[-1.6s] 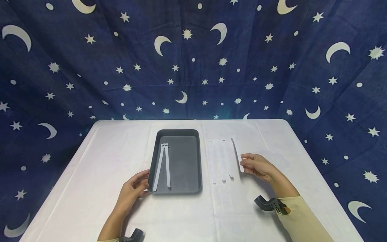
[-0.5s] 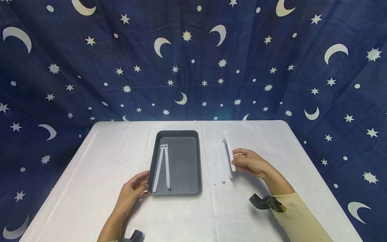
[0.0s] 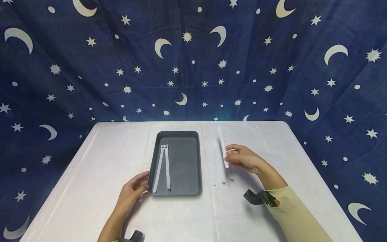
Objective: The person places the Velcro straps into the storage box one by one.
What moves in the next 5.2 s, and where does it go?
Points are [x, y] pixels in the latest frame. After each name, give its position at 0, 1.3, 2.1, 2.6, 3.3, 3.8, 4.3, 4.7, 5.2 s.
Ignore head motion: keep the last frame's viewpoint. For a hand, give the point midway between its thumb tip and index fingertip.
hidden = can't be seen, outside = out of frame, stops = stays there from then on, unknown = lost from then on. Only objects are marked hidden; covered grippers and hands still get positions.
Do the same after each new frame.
white Velcro strap: [223, 147] [197, 153] [187, 157] [182, 160] [176, 165] [173, 166] [172, 167] stops
right hand: [226, 157] [201, 163] [189, 165] [184, 168] [178, 173] [175, 175] [173, 179] stops

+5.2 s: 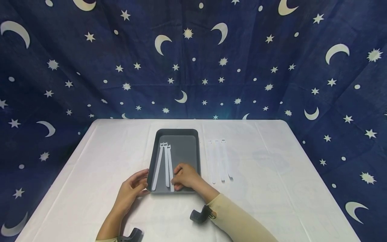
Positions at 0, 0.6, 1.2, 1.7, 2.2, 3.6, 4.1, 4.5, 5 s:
right hand: [173, 180] [207, 160] [232, 167] [231, 169] [231, 170] [230, 166] stops

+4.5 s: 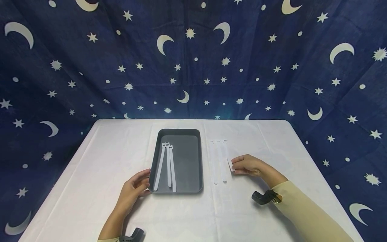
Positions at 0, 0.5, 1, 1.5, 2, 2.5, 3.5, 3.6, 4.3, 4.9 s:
white Velcro strap: [229, 157] [228, 155] [228, 153] [223, 154] [214, 155] [202, 155] [185, 162] [184, 162] [180, 164] [178, 166]
right hand: [233, 167] [233, 165] [232, 164] [226, 165] [217, 167] [205, 169] [187, 174] [186, 174] [182, 173] [181, 174]

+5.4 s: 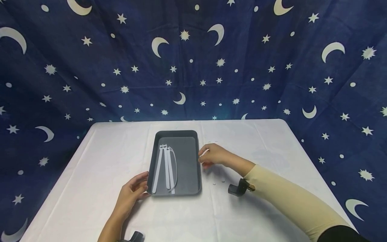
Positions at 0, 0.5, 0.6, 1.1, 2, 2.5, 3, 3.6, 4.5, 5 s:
white Velcro strap: [219, 161] [219, 161] [219, 161] [219, 161] [219, 162] [219, 162] [219, 159] [220, 156] [217, 154] [207, 155]
right hand: [200, 160] [223, 164] [224, 167] [224, 171] [224, 171] [223, 168] [222, 166] [224, 162] [221, 163] [211, 164]

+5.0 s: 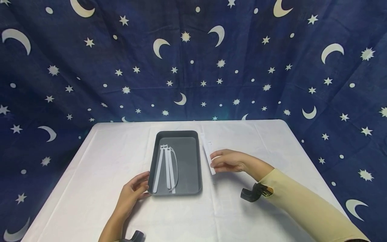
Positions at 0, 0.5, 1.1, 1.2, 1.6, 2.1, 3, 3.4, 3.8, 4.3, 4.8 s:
white Velcro strap: [208, 155] [195, 157] [184, 162] [184, 162] [181, 163] [180, 165] [181, 168] stops
right hand: [212, 164] [198, 168] [187, 172] [186, 172] [183, 174] [183, 178] [208, 165] [217, 170] stops

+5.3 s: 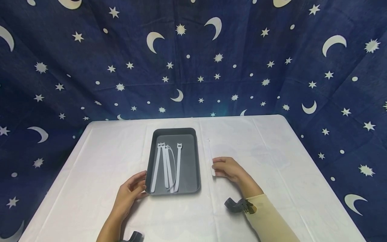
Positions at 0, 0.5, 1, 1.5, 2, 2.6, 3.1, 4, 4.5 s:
white Velcro strap: [210, 158] [211, 156] [210, 155] [203, 159] [193, 162] [193, 164] [193, 164] [190, 160] [186, 157]
right hand: [214, 165] [216, 163] [214, 163] [206, 166] [196, 169] [200, 167] [203, 158] [200, 147] [190, 146]

